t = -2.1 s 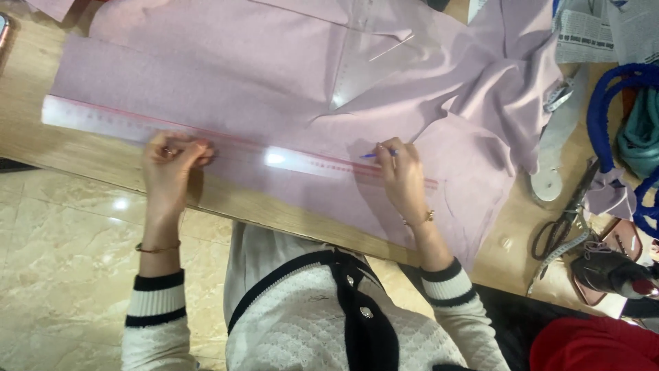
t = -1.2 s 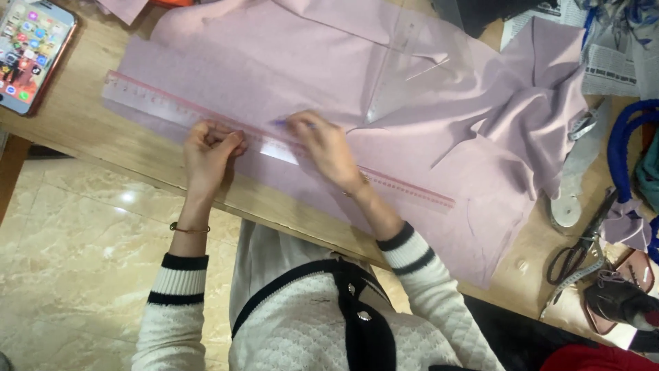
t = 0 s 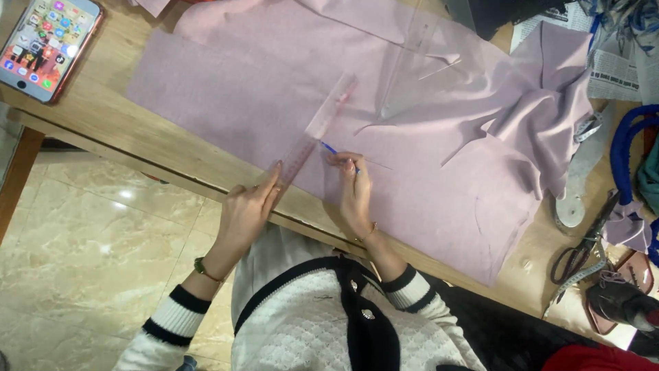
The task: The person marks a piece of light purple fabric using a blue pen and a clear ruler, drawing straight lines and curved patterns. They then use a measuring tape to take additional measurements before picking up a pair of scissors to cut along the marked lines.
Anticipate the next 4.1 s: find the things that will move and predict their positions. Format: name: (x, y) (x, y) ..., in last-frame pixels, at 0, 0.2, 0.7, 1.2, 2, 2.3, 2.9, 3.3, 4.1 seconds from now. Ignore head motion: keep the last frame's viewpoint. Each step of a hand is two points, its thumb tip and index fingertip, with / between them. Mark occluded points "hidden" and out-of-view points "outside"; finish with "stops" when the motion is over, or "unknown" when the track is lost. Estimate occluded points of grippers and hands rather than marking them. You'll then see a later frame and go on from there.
long clear ruler with red markings: (283, 181) (281, 180) (281, 181) (283, 179) (289, 104) (313, 106) stops
blue pen: (338, 155) (336, 154) (335, 153) (291, 219) (363, 109) stops
large black tailor's scissors: (585, 243) (585, 243) (585, 243) (585, 243) (585, 243) (585, 243) (584, 240) (605, 267) (651, 256)
white measuring tape: (580, 276) (580, 276) (580, 276) (580, 276) (580, 276) (580, 276) (580, 276) (582, 246) (612, 248)
left hand: (277, 189)/(281, 166) (275, 189)/(278, 167) (276, 189)/(278, 165) (278, 188)/(280, 165) (326, 96)/(333, 69) (432, 247)/(463, 239) (447, 303)/(474, 289) (467, 309)/(479, 304) (542, 283)/(557, 261)
right hand: (352, 160)/(335, 156) (348, 160)/(333, 156) (344, 159)/(330, 157) (299, 213)/(292, 214) (541, 269)/(556, 269) (550, 277)/(567, 272) (553, 269)/(582, 274) (601, 304)/(607, 309) (607, 290)/(626, 282)

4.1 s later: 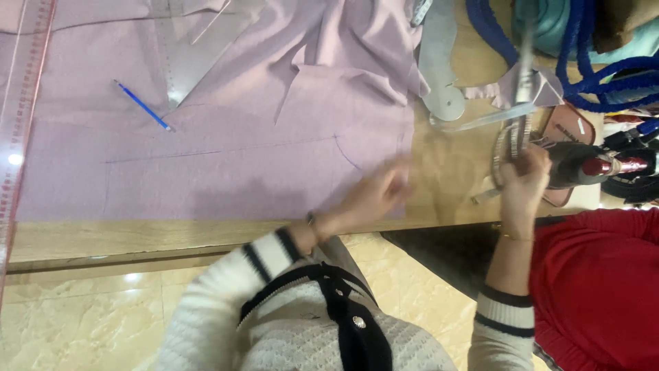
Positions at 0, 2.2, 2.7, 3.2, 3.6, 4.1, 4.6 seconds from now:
large black tailor's scissors: (521, 108) hidden hidden (406, 252) (409, 247) (410, 248) (417, 244)
white measuring tape: (489, 118) (421, 88) stops
left hand: (414, 193)/(422, 162) (396, 229)/(397, 212) (396, 229)/(394, 213) (396, 228)/(393, 213) (398, 229)/(394, 214) (394, 230)/(395, 217) (394, 230)/(395, 219)

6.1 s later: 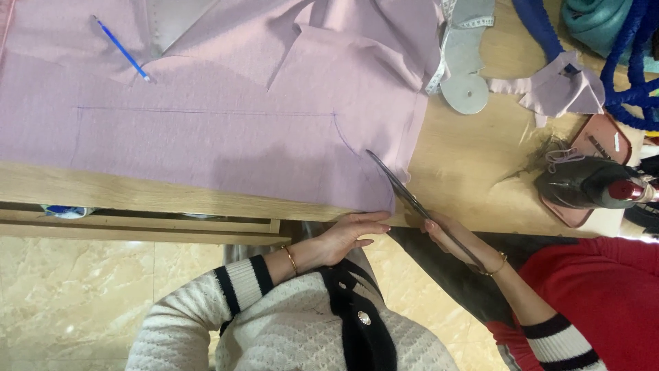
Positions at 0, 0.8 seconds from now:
large black tailor's scissors: (420, 209) (416, 194)
right hand: (429, 217)/(422, 235) (413, 201)/(414, 206)

